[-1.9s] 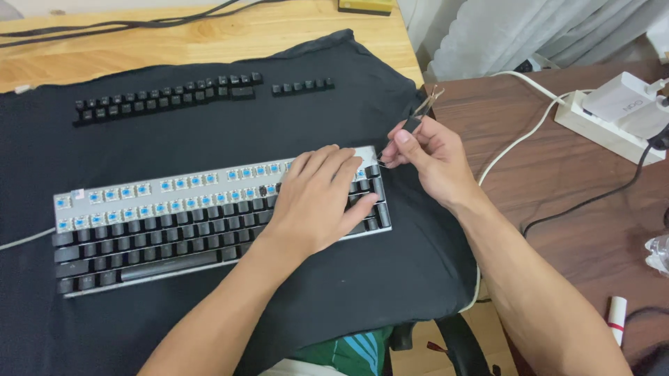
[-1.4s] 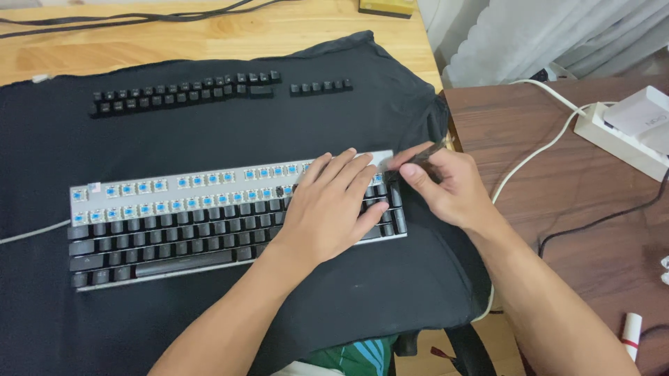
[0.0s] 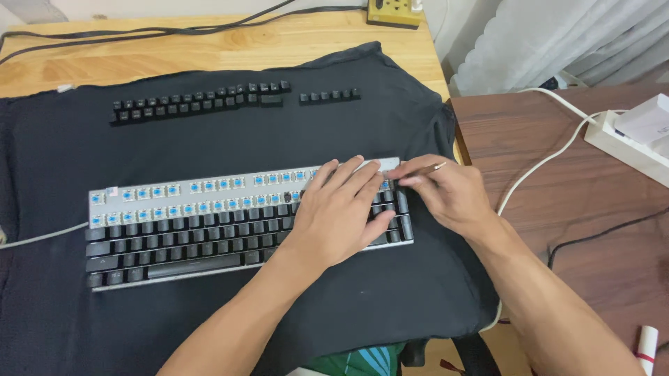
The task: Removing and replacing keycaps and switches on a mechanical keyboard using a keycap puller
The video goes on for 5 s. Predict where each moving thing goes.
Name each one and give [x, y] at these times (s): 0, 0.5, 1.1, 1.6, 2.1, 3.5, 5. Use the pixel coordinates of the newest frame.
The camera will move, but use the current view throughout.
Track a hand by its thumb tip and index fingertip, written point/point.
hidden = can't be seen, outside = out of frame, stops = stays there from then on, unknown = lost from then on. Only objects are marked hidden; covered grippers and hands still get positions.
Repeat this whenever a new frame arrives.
black-handled wire keycap puller: [420, 171] [423, 156] [410, 160] [412, 150] [444, 132] [421, 141] [416, 172]
small black keycap: [398, 183] [394, 181] [384, 186] [388, 190] [382, 182] hidden [368, 91]
left hand: [390, 212]/[379, 178] [391, 200]/[377, 174] [389, 198]/[367, 174] [384, 195]/[388, 180] [383, 192]/[377, 179] [364, 95]/[362, 83] [376, 215]/[374, 206]
right hand: [402, 174]/[396, 175] [403, 167]/[400, 165] [395, 172]/[389, 170] [392, 162]/[386, 160] [426, 140]/[427, 133] [407, 154]/[410, 154] [421, 185]/[428, 163]

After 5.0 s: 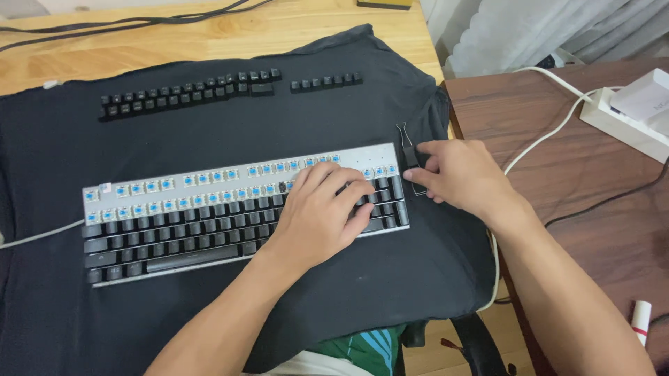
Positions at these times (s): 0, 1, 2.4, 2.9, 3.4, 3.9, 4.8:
long black keycap: [397, 188] [398, 187] [397, 190] [399, 187] [405, 179] [416, 171] [365, 105]
left hand: [370, 203]/[368, 195] [385, 186]/[392, 179] [383, 187]/[390, 167] [387, 186]/[386, 179] [396, 155]/[393, 159] [412, 192]/[414, 154] [364, 119]/[363, 95]
right hand: [415, 172]/[422, 149] [399, 206]/[404, 198] [392, 203]/[403, 205] [392, 203]/[402, 206] [413, 181]/[407, 191] [422, 173]/[413, 180] [424, 173]/[410, 160]

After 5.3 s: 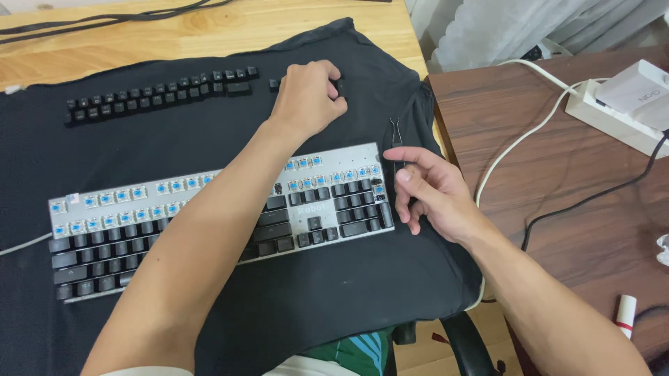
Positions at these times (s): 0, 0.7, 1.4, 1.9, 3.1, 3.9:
black-handled wire keycap puller: [397, 149] [397, 149] [397, 149] [397, 149] [400, 159] [381, 173]
left hand: [334, 100]/[337, 79] [349, 101]/[338, 75] [362, 202]/[364, 178] [362, 204]/[363, 184] [350, 206]/[349, 183] [350, 206]/[350, 183]
right hand: [401, 174]/[386, 156] [393, 181]/[379, 163] [381, 193]/[375, 175] [387, 155]/[410, 155] [392, 166]/[400, 157] [375, 175]/[369, 166]

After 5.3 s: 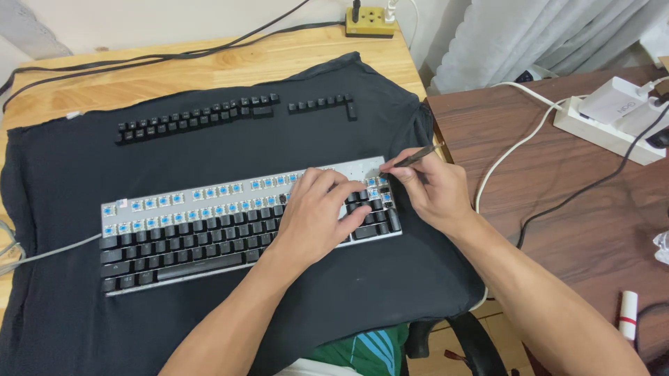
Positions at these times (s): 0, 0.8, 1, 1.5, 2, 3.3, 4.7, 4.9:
black-handled wire keycap puller: [409, 160] [389, 177] [393, 173] [392, 175] [396, 169] [414, 154] [395, 170] [395, 173]
small black keycap: [385, 172] [360, 187] [362, 187] [360, 185] [360, 181] [339, 110] [344, 109] [344, 109]
left hand: [365, 208]/[362, 189] [370, 196]/[367, 181] [371, 193]/[367, 178] [364, 192]/[366, 177] [363, 191]/[360, 173] [336, 113]/[341, 109] [353, 207]/[355, 198] [352, 207]/[356, 198]
right hand: [395, 162]/[394, 162] [373, 179]/[371, 177] [372, 179]/[372, 174] [373, 183]/[369, 180] [379, 176]/[374, 176] [399, 159]/[395, 161] [383, 173]/[379, 173] [382, 177]/[378, 176]

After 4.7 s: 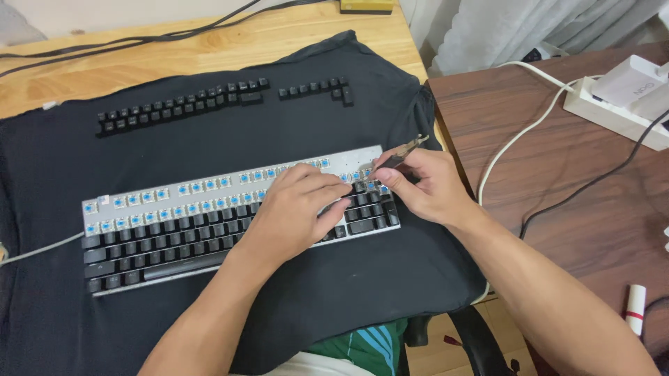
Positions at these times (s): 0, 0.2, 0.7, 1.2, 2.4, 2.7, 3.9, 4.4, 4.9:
black-handled wire keycap puller: [392, 162] [391, 165] [363, 184] [368, 176] [379, 176] [377, 179] [375, 155] [411, 130] [410, 130]
small black keycap: [360, 187] [360, 187] [360, 187] [360, 187] [349, 189] [345, 190] [357, 192] [341, 168] [333, 125]
left hand: [347, 201]/[349, 191] [346, 201]/[350, 192] [348, 199]/[349, 193] [347, 201]/[346, 187] [350, 202]/[346, 167] [351, 195]/[347, 168] [354, 199]/[359, 190] [341, 177]/[339, 165] [322, 104]/[318, 93]
right hand: [378, 165]/[375, 165] [377, 170]/[373, 168] [359, 185]/[353, 185] [358, 182]/[361, 182] [361, 177]/[358, 181] [355, 179]/[352, 180] [363, 168]/[367, 174] [394, 142]/[394, 145] [392, 145]/[409, 155]

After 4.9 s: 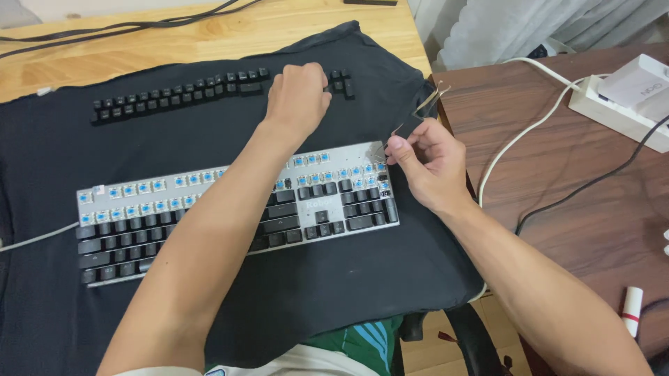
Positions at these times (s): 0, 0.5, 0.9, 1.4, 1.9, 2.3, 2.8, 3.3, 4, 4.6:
black-handled wire keycap puller: [411, 125] [406, 126] [407, 122] [389, 137] [361, 162] [349, 179] [350, 180] [355, 180] [381, 167] [364, 178]
small black keycap: [332, 118] [327, 86] stops
small black keycap: [345, 185] [345, 185] [345, 185] [345, 185] [345, 185] [345, 185] [345, 185] [345, 185] [354, 168] [332, 187]
left hand: [322, 96]/[318, 85] [319, 94]/[318, 79] [338, 114]/[336, 104] [324, 183]/[334, 163] [324, 193]/[325, 172] [325, 195]/[327, 172] [327, 196]/[327, 172] [326, 195]/[326, 171] [326, 195]/[326, 170] [339, 196]/[336, 159]
right hand: [391, 140]/[409, 151] [388, 142]/[403, 154] [392, 133]/[405, 115] [378, 141]/[376, 138] [351, 166]/[350, 167] [344, 178]/[339, 178] [342, 180]/[338, 180] [347, 178]/[340, 182] [361, 164]/[359, 168] [343, 178]/[339, 177]

